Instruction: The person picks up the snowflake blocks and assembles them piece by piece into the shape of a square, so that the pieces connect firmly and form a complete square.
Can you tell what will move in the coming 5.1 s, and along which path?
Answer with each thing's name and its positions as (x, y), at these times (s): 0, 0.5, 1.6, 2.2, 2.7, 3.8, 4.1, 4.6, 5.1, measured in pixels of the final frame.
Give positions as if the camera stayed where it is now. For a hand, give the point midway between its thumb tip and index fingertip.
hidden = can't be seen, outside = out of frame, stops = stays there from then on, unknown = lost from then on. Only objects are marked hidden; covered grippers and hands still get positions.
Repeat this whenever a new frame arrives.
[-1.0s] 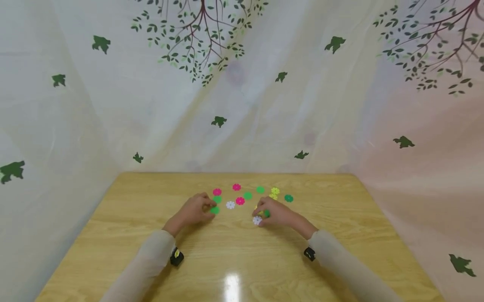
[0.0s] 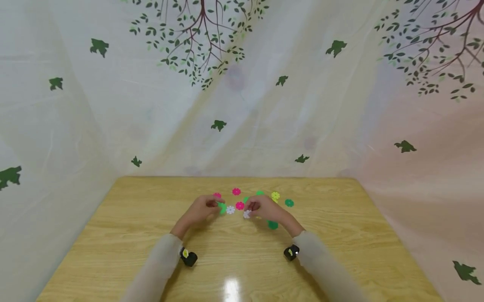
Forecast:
light green snowflake block: (222, 207) (231, 194) (238, 188) (234, 186) (225, 184) (225, 186) stops
white snowflake block: (247, 214) (240, 192) (244, 185) (239, 185) (232, 182) (232, 184) stops
yellow snowflake block: (259, 214) (259, 214) (259, 214) (259, 214) (259, 214) (256, 209) (250, 197) (244, 181) (242, 183)
left hand: (223, 206) (231, 192) (237, 187) (233, 184) (225, 181) (226, 185) stops
right hand: (247, 213) (241, 191) (246, 183) (241, 184) (246, 188) (257, 210) (250, 196) (246, 179) (244, 180)

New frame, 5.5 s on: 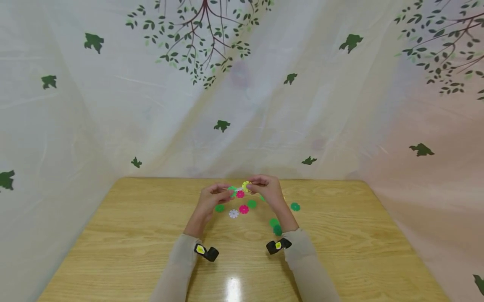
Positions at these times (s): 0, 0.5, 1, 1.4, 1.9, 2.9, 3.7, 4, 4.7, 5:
light green snowflake block: (231, 191) (233, 192) (230, 191) (224, 192) (217, 190) (214, 190) (218, 191) (219, 192) (223, 193) (224, 193)
yellow snowflake block: (246, 186) (245, 186) (241, 186) (238, 188) (231, 185) (229, 186) (234, 188) (236, 188) (240, 189) (241, 189)
light green snowflake block: (252, 205) (252, 205) (252, 205) (252, 205) (252, 205) (252, 204) (244, 184) stops
right hand: (248, 183) (247, 183) (244, 183) (239, 185) (246, 190) (254, 206) (245, 183) stops

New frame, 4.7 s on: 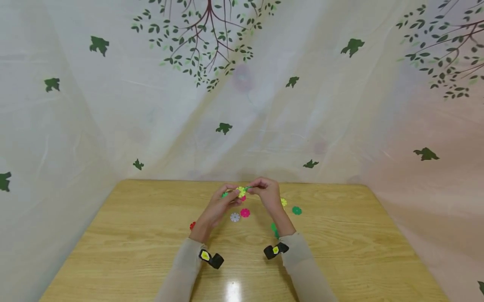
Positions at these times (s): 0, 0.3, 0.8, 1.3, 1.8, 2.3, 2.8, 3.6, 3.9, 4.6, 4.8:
light green snowflake block: (225, 195) (226, 196) (222, 197) hidden hidden hidden hidden hidden hidden hidden (218, 211)
yellow snowflake block: (241, 192) (242, 192) (237, 192) (230, 192) (229, 193) (228, 194) (230, 194) (230, 193) (230, 194) (232, 201) (227, 198)
light green snowflake block: (247, 189) (248, 189) (243, 191) (238, 192) (237, 192) (238, 192) (238, 192) (237, 192) (238, 192) hidden hidden
pink snowflake block: (245, 213) (245, 213) (245, 213) (245, 213) (245, 213) (247, 210) (245, 188) (243, 188) (243, 188) (239, 187) (234, 183)
right hand: (248, 187) (249, 187) (244, 190) (244, 193) (246, 211) (247, 211) (244, 184) (244, 184) (244, 185) (242, 184) (240, 189)

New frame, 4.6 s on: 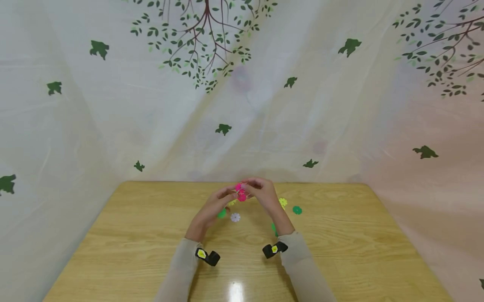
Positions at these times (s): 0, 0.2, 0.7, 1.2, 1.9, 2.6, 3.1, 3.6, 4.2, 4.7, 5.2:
light green snowflake block: hidden (218, 212) (217, 212) (219, 212) (225, 214) (231, 217) (232, 216) (232, 216) (233, 218) (231, 221) (230, 225)
white snowflake block: hidden hidden (220, 204) (221, 204) (226, 207) (232, 208) (233, 209) (233, 209) (235, 210) (232, 213) (231, 217)
yellow snowflake block: (232, 202) (228, 199) (223, 197) (223, 196) (226, 199) (233, 201) (234, 200) (235, 201) (236, 204) (234, 205) (232, 208)
pink snowflake block: (239, 188) (234, 184) (226, 182) (225, 182) (228, 183) (234, 186) (236, 185) (237, 185) (239, 188) (235, 190) (238, 195)
white snowflake block: (235, 217) (235, 217) (235, 217) (239, 219) (250, 213) (246, 187) (245, 186) (244, 187) (246, 189) (243, 191) (243, 194)
left hand: (239, 190) (232, 188) (227, 185) (227, 185) (229, 186) (235, 189) (236, 188) (237, 188) (239, 189) (239, 191) (240, 194)
right hand: (242, 184) (240, 190) (235, 218) (240, 220) (251, 211) (249, 187) (249, 186) (248, 187) (248, 189) (245, 191) (244, 195)

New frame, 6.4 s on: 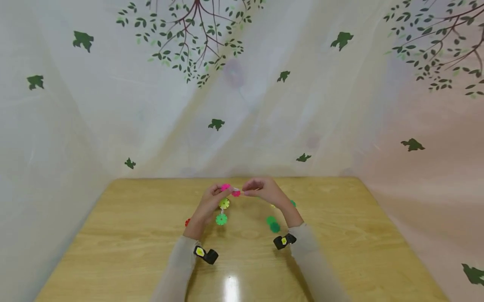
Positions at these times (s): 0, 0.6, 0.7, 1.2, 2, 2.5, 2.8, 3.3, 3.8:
dark green snowflake block: (275, 227) (275, 227) (275, 227) (265, 224) (261, 216) (249, 189) (242, 188) stops
right hand: (244, 192) (268, 213) (269, 218) (264, 218) (261, 216) (249, 189) (242, 185) stops

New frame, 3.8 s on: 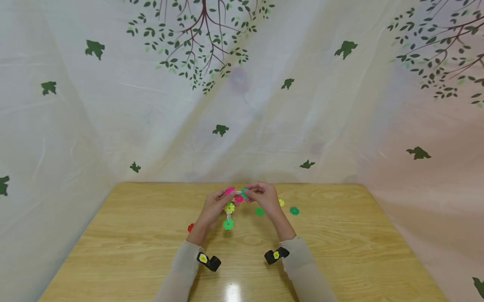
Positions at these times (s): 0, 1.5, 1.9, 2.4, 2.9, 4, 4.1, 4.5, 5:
pink snowflake block: (230, 191) (221, 193) (219, 193) stops
white snowflake block: (238, 192) hidden hidden hidden hidden (225, 194) stops
dark green snowflake block: (245, 193) (236, 193) stops
light green snowflake block: (259, 211) (259, 211) (258, 210) (258, 212) (249, 198) (242, 190) stops
right hand: (246, 189) (245, 192) (258, 210) (259, 214) (250, 195) (244, 190) stops

